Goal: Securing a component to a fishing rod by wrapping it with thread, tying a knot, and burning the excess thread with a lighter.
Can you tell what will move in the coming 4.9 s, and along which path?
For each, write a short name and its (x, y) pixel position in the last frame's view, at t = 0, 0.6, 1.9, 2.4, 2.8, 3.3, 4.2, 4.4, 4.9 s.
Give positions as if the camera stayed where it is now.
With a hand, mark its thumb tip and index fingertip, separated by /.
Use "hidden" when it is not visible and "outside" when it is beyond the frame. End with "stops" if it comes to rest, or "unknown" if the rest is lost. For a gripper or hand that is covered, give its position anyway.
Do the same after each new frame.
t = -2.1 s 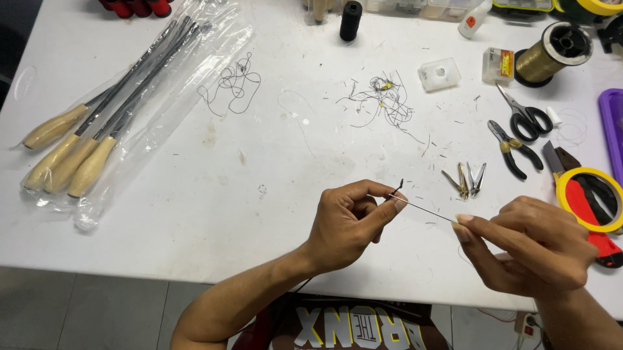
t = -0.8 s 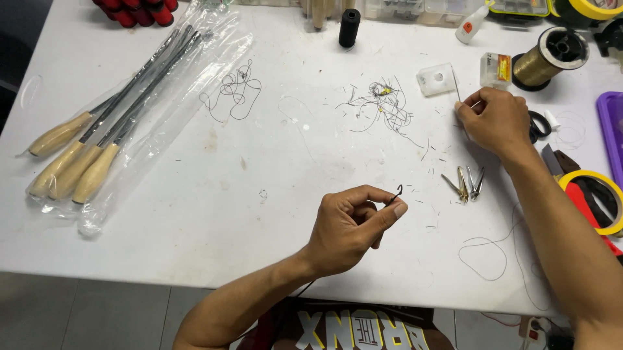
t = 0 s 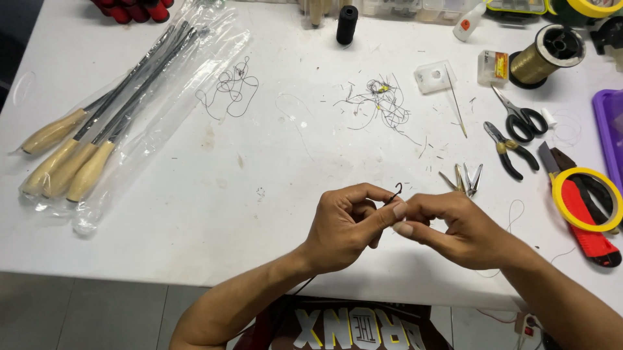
thin black fishing rod tip with cord end: (386, 202) (386, 200) (388, 198) (388, 196) (393, 208) (399, 204) stops
gold nail clipper: (457, 181) (457, 181) (457, 181) (445, 169) (452, 181) (440, 211) (431, 214) stops
left hand: (399, 209)/(400, 206) (399, 208)/(400, 208) (391, 199)/(397, 191) (391, 200)/(397, 190) (388, 215)/(385, 220) (397, 210)/(395, 215) (398, 211)/(400, 211) stops
right hand: (400, 224)/(390, 223) outside/(576, 85) (447, 179)/(461, 174) (447, 174)/(457, 178) (453, 197)/(454, 194) (441, 237)/(476, 221) (432, 239)/(461, 223) (432, 238)/(462, 226) (431, 234)/(460, 223)

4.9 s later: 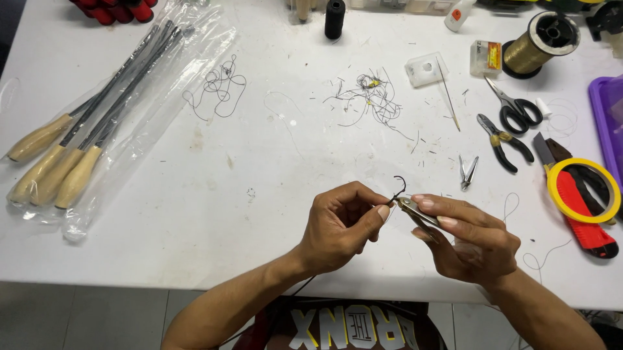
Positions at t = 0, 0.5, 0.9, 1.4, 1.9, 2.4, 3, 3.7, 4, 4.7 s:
thin black fishing rod tip with cord end: (386, 204) (383, 194) (386, 196) (389, 201) (353, 265) (362, 257) (364, 255) (354, 242) (353, 245) (394, 203)
gold nail clipper: (418, 212) (428, 179) (448, 165) stops
left hand: (386, 210)/(388, 211) (383, 199)/(385, 200) (385, 203)/(386, 199) (387, 207)/(392, 202) (399, 231)/(401, 231) (395, 232)/(400, 229) (396, 233)/(402, 230) (389, 217)/(386, 214) (390, 220)/(385, 220) (391, 212)/(386, 217)
right hand: (420, 233)/(448, 223) (427, 202)/(456, 180) (437, 153)/(452, 152) (422, 174)/(415, 172) (405, 220)/(393, 208) (416, 229)/(401, 196) (418, 215)/(405, 210) (477, 128)/(463, 132) (493, 69)/(488, 77) (443, 10)/(460, 24)

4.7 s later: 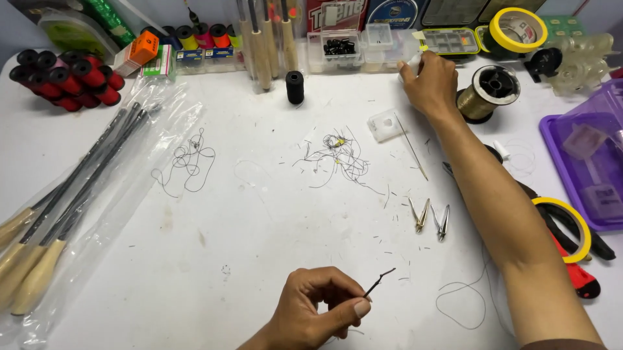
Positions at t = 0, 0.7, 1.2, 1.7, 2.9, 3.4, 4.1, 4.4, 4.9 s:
thin black fishing rod tip with cord end: (370, 291) (366, 289) (365, 288) (364, 286) (363, 284) (363, 283) (361, 276) stops
small white glue bottle: (412, 66) (427, 117) (424, 134) (423, 128) (423, 128) (439, 125) (415, 182) stops
left hand: (368, 304)/(364, 307) (362, 302)/(360, 303) (364, 299)/(360, 302) (366, 299)/(358, 299) (365, 297)/(356, 296) (364, 296)/(357, 296) (363, 285)/(358, 294) stops
right hand: (400, 63)/(418, 75) (413, 120)/(427, 136) (409, 135)/(420, 140) (405, 129)/(412, 132) (406, 129)/(416, 137) (423, 123)/(423, 132) (404, 186)/(404, 177) stops

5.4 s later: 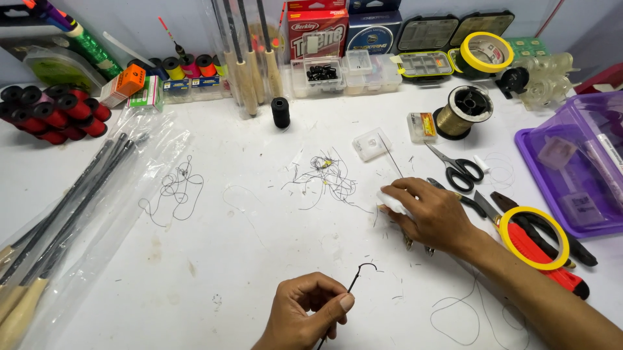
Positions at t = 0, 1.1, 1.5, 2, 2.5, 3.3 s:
thin black fishing rod tip with cord end: (349, 289) (350, 297) (348, 305) outside outside outside
small white glue bottle: (394, 202) (387, 87) (388, 90) (383, 103) stops
left hand: (352, 297)/(348, 305) (351, 304)/(348, 311) (353, 310)/(350, 315) (354, 316)/(351, 321) (355, 322)/(352, 325) (354, 338)/(344, 289)
right hand: (384, 206)/(385, 190) (379, 90)/(394, 98) (377, 96)/(397, 92) (399, 145)/(405, 135) (364, 298)/(369, 300) (364, 340)/(348, 327)

